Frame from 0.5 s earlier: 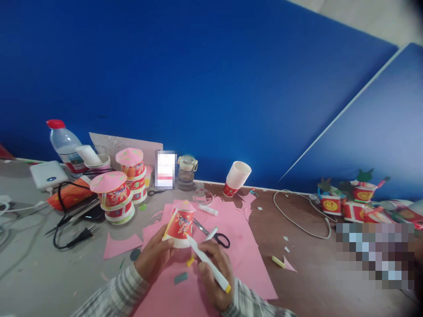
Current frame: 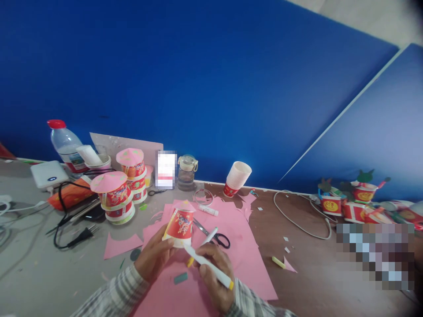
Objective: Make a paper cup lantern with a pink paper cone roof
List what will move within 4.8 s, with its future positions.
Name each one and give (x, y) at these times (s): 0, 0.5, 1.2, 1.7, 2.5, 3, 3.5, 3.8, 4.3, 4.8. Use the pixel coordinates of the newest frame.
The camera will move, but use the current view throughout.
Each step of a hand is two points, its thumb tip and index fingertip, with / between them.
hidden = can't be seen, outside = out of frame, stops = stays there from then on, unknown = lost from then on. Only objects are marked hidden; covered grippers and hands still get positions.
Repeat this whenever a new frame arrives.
white marker with yellow end: (210, 267) (209, 267) (211, 258) (210, 258) (208, 265) (209, 259) (208, 257) (207, 256) (205, 260) (206, 260)
right hand: (201, 264)/(198, 254) (201, 264)/(197, 254) (203, 255)/(200, 244) (202, 256)/(198, 245) (202, 261)/(197, 254) (200, 256)/(198, 245) stops

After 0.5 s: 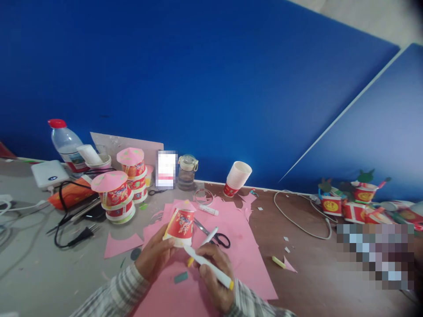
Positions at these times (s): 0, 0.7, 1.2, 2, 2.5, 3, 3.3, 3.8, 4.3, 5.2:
white marker with yellow end: (210, 267) (212, 258) (210, 258) (208, 265) (209, 258) (208, 257) (207, 256) (205, 259) (206, 259) (209, 260)
right hand: (201, 263)/(197, 253) (203, 254)/(200, 244) (202, 255)/(199, 245) (202, 261)/(197, 254) (201, 255)/(198, 245) (199, 255)/(197, 244) (198, 255)/(196, 244) (198, 257)/(195, 247) stops

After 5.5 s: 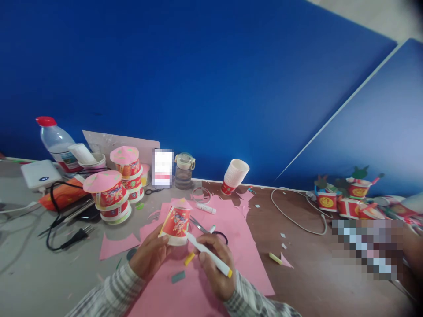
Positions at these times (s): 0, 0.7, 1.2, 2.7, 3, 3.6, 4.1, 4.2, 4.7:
white marker with yellow end: (210, 254) (207, 252) (205, 256) (201, 271) (201, 268) (205, 264) stops
right hand: (201, 252)/(197, 243) (199, 250)/(196, 240) (198, 254)/(194, 245) (193, 267)/(189, 259) (191, 266)/(188, 256) (198, 262)/(192, 254) stops

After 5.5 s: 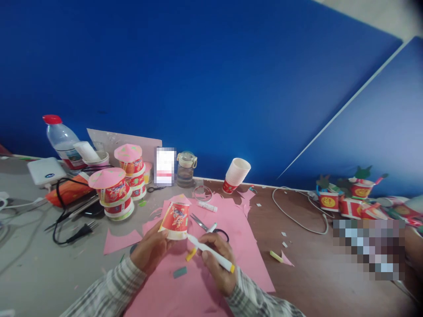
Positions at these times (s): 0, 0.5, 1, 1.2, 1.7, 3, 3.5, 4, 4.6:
red paper cup lantern with pink cone roof: (176, 218) (175, 218) (175, 217) (175, 217) (175, 217) (176, 217) (175, 215) (176, 214) (174, 210)
white marker with yellow end: (211, 253) (210, 252) (207, 260) (210, 256) (210, 252) (215, 247) (212, 253) (208, 249) (210, 248)
right hand: (205, 252)/(199, 245) (203, 249)/(198, 242) (199, 257)/(194, 249) (202, 254)/(197, 246) (202, 250)/(198, 242) (207, 246)/(206, 231) (200, 254)/(202, 236) (197, 250)/(202, 231) (201, 249)/(204, 229)

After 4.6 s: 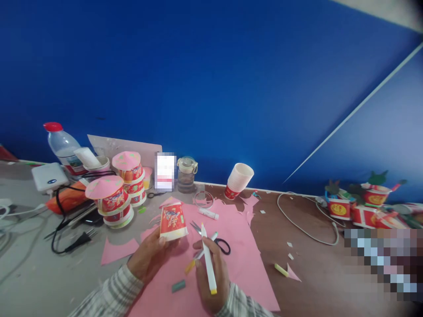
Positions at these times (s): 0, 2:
red paper cup lantern with pink cone roof: (172, 219) (179, 230)
white marker with yellow end: (209, 262) (209, 272)
left hand: (165, 240)/(172, 222) (172, 252)/(177, 229)
right hand: (200, 262)/(203, 241) (196, 266)/(192, 258)

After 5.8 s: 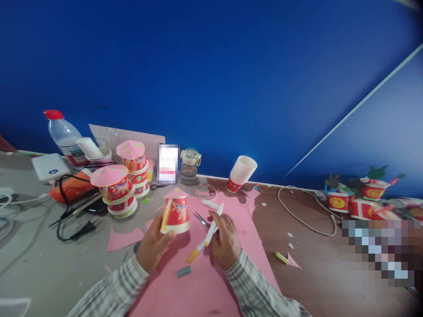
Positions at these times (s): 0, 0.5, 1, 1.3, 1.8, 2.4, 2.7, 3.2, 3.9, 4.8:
red paper cup lantern with pink cone roof: (176, 212) (178, 215) (175, 215) (175, 221) stops
white marker with yellow end: (213, 225) (190, 276) (188, 280) (213, 261) (215, 258) (214, 264) (210, 271) (216, 267) (224, 262) (211, 226)
gray-teal marker cap: (183, 272) (183, 272) (195, 260) (202, 253) (205, 250) (203, 256) (202, 263) (189, 253) (192, 258) (213, 204)
left hand: (175, 230)/(175, 213) (181, 235)/(175, 213) (179, 235)/(169, 211) (182, 239)/(172, 217) (149, 227)/(148, 205) (187, 263)/(194, 257) (193, 269)/(202, 260) (183, 248)/(190, 256) (190, 255)/(192, 264) unknown
right hand: (214, 233)/(209, 213) (185, 273)/(175, 267) (181, 277)/(172, 276) (202, 258)/(204, 248) (204, 254)/(207, 244) (201, 260)/(205, 249) (198, 267)/(200, 254) unknown

